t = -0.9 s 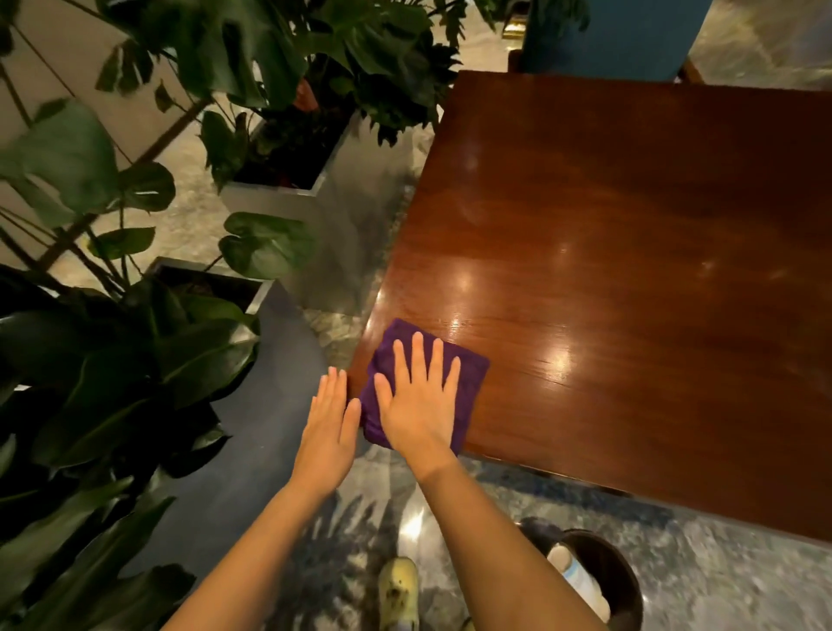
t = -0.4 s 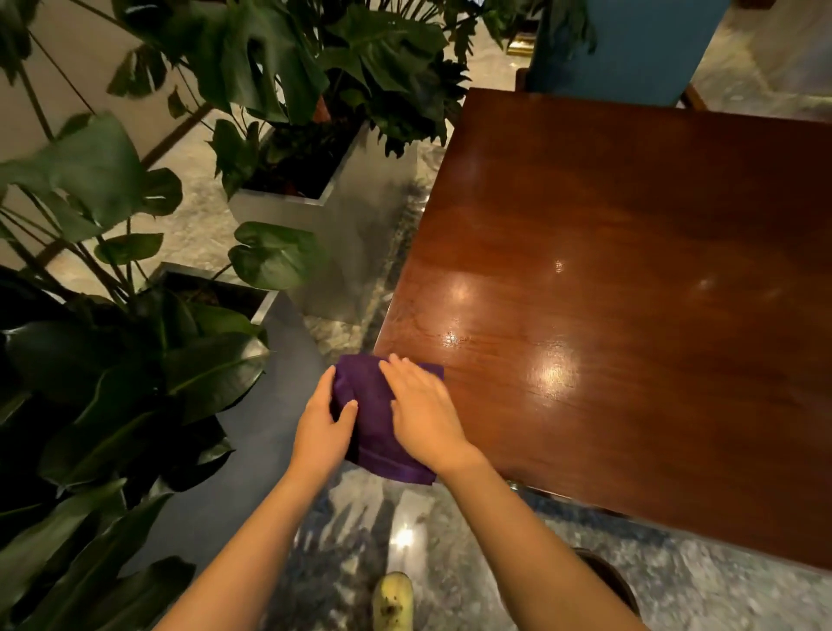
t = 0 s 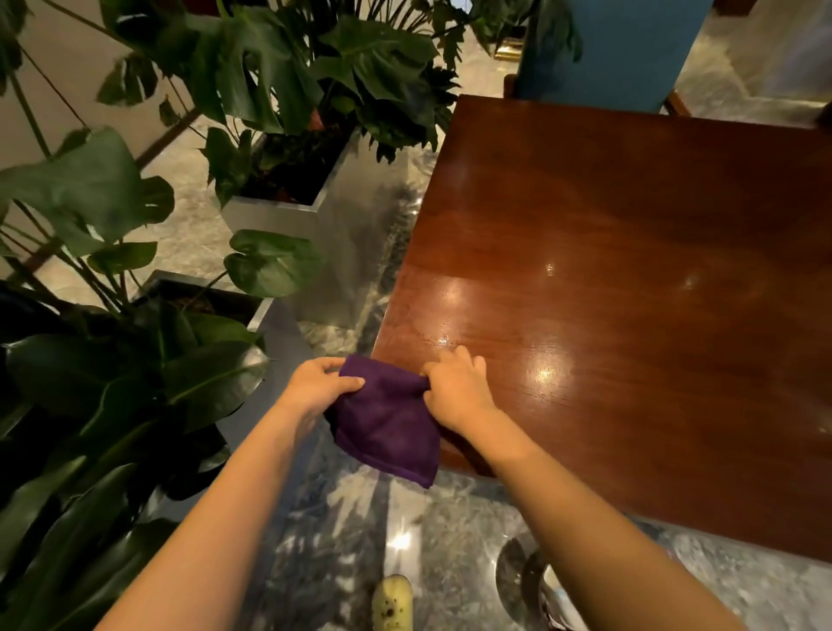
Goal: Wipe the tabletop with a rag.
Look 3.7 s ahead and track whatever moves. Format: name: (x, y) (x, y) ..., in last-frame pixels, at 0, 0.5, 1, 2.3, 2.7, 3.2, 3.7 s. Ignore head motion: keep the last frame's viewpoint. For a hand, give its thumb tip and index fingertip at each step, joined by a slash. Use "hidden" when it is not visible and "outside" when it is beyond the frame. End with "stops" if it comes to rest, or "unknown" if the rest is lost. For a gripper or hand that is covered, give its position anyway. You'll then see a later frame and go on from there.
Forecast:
purple rag: (386, 419) (437, 291) (443, 408) (463, 451) (480, 464) (759, 463) outside
left hand: (365, 385)/(361, 367) (388, 305)/(388, 292) (401, 394)/(400, 377) (443, 440)/(439, 389) (468, 459)/(463, 456) (732, 437)/(748, 423) outside
right hand: (432, 385)/(424, 371) (487, 293)/(477, 282) (490, 402)/(484, 382) (467, 495)/(494, 446) (507, 486)/(519, 456) (827, 487)/(826, 458) outside

